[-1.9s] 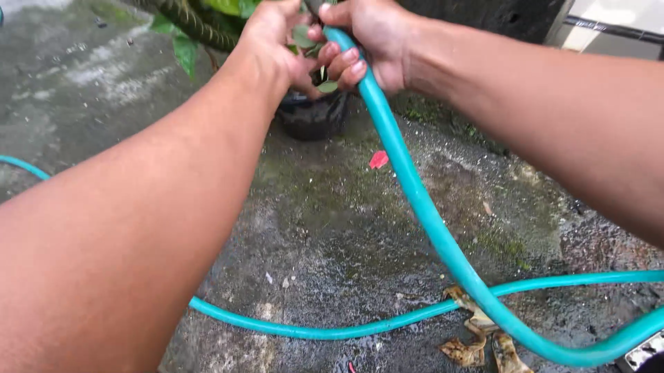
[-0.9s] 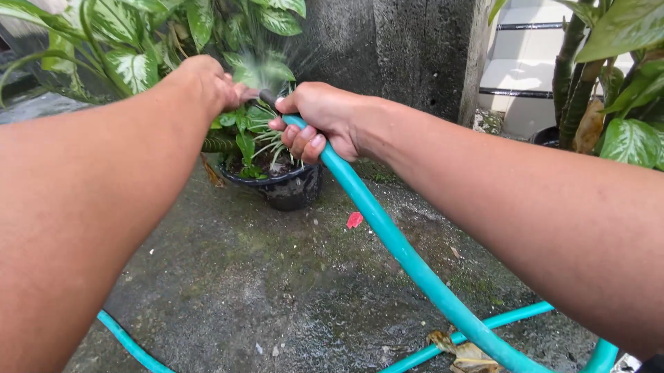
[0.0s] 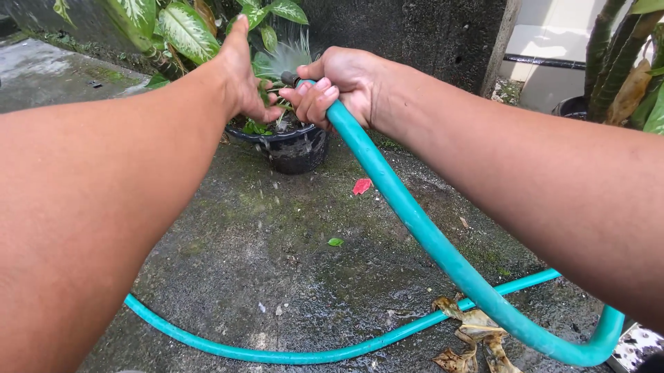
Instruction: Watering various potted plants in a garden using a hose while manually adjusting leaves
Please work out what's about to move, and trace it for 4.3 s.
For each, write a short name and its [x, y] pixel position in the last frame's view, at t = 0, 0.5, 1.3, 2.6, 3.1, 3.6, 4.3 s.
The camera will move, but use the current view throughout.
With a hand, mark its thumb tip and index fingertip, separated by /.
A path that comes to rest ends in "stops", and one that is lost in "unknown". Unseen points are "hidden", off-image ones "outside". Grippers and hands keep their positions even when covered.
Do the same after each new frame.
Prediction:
turquoise garden hose with nozzle: [413, 218] [407, 209] [280, 138] [406, 88] [419, 42] [413, 57] [445, 45]
left hand: [240, 21]/[263, 78] [282, 75]/[287, 64] outside outside outside outside outside
right hand: [295, 73]/[283, 93] [296, 58]/[282, 75] outside outside outside outside outside

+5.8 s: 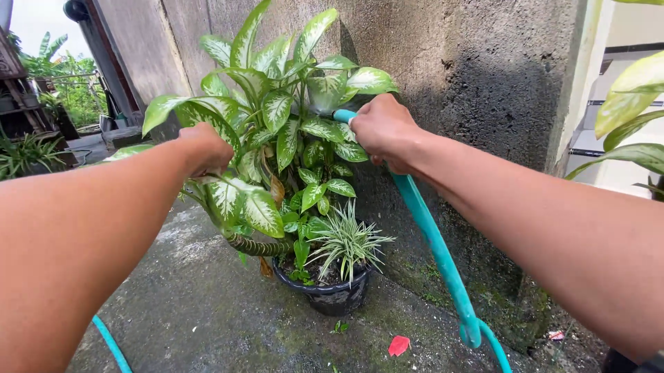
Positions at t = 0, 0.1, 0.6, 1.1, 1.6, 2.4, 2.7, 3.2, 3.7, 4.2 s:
turquoise garden hose with nozzle: [438, 249] [447, 253] [436, 267] [461, 285] [415, 275] [420, 279] [456, 280] [474, 296] [460, 315] [477, 323]
left hand: [219, 171]/[212, 160] [219, 158]/[210, 151] [246, 157]/[228, 148] [264, 193]/[266, 198] [210, 191]/[191, 205] [279, 179]/[260, 191] [278, 194]/[265, 190] [259, 235]/[254, 221] [265, 245]/[261, 243] [265, 251]/[260, 251]
right hand: [360, 127]/[355, 133] [354, 142]/[346, 150] [354, 155]/[347, 150] [362, 186]/[354, 191] [309, 173]/[302, 172] [330, 174]/[326, 172] [362, 187]/[352, 185] [380, 203]/[371, 202] [370, 226]/[363, 226] [372, 234]/[366, 235]

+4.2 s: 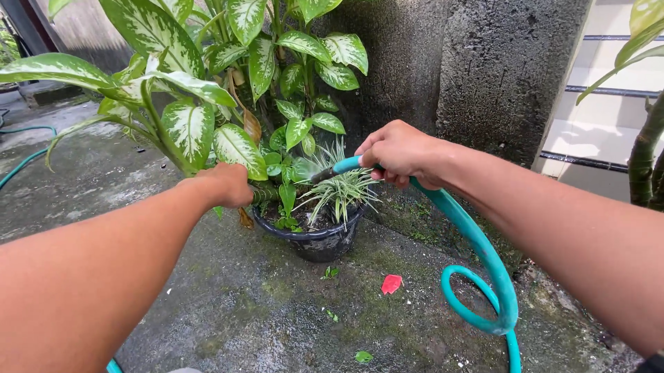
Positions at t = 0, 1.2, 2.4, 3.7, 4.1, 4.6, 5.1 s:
turquoise garden hose with nozzle: [482, 246] [427, 241] [434, 157] [411, 254] [409, 290] [409, 295] [369, 255]
left hand: [240, 194]/[234, 196] [256, 155]/[260, 145] [237, 144]/[244, 153] [277, 145]/[282, 153] [306, 180]/[311, 190] [251, 185]/[232, 190] [230, 163]/[213, 160]
right hand: [366, 163]/[358, 166] [333, 168]/[329, 170] [310, 36]/[305, 37] [345, 167]/[341, 162] [351, 201]/[349, 196] [336, 205]/[334, 202] [293, 159]/[290, 151]

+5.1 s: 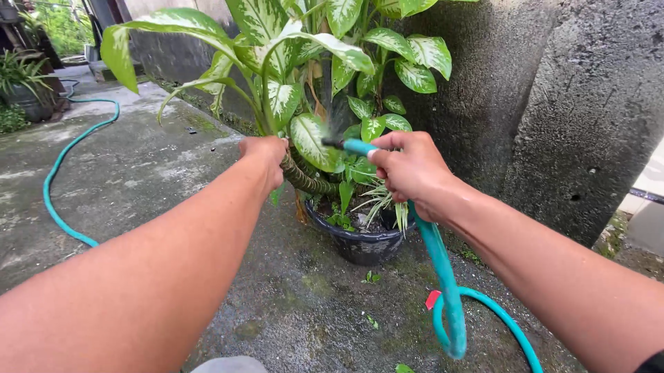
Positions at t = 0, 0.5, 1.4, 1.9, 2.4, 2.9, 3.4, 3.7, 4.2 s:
turquoise garden hose with nozzle: [443, 269] [461, 290] [452, 317] [463, 304] [475, 243] [496, 245] [504, 265] [487, 285] [466, 296]
left hand: [296, 155]/[279, 150] [247, 159]/[265, 190] [322, 194]/[325, 188] [309, 157]/[319, 150] [320, 115]/[343, 114] [299, 102]/[306, 98] [352, 114]/[354, 122] [366, 140]/[369, 133] [368, 159]/[366, 168]
right hand: [375, 159]/[369, 150] [379, 183]/[369, 175] [377, 207]/[373, 199] [393, 184]/[386, 174] [406, 123]/[403, 121] [421, 114]/[412, 114] [445, 138]/[440, 131] [437, 158]/[431, 153] [430, 178]/[427, 175]

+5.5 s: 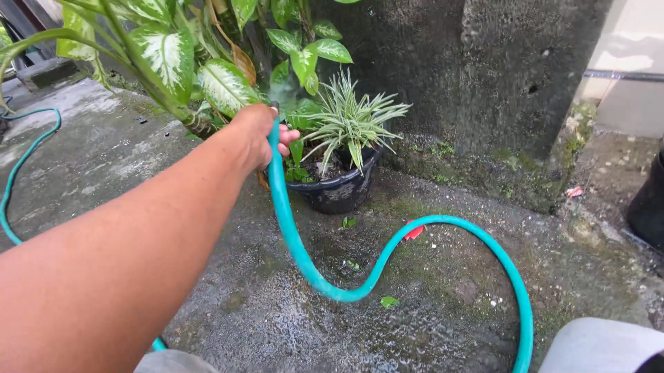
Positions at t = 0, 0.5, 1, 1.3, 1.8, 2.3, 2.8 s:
turquoise garden hose with nozzle: [296, 247] [287, 246] [310, 258] [312, 262] [305, 260] [312, 261] [309, 276]
left hand: [271, 112]/[281, 125] [277, 119]/[285, 131] [294, 117]/[305, 130] [305, 109]/[315, 118] [283, 107]/[295, 108] [298, 111]/[306, 113] [324, 135]/[334, 153]

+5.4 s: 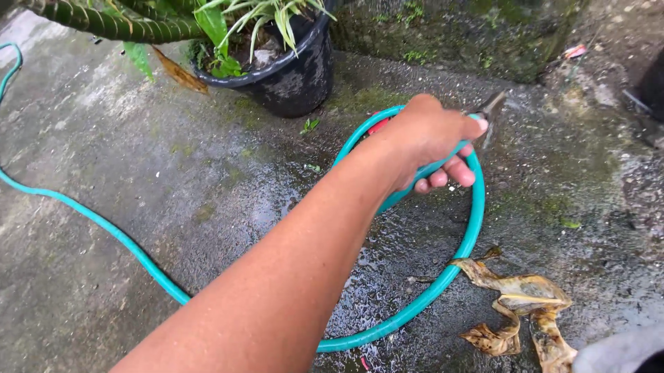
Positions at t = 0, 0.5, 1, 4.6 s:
turquoise garden hose with nozzle: [399, 195] [408, 218] [430, 239] [552, 175]
left hand: [477, 125]/[467, 150] [467, 156]/[457, 177] [485, 175]/[483, 183] unknown

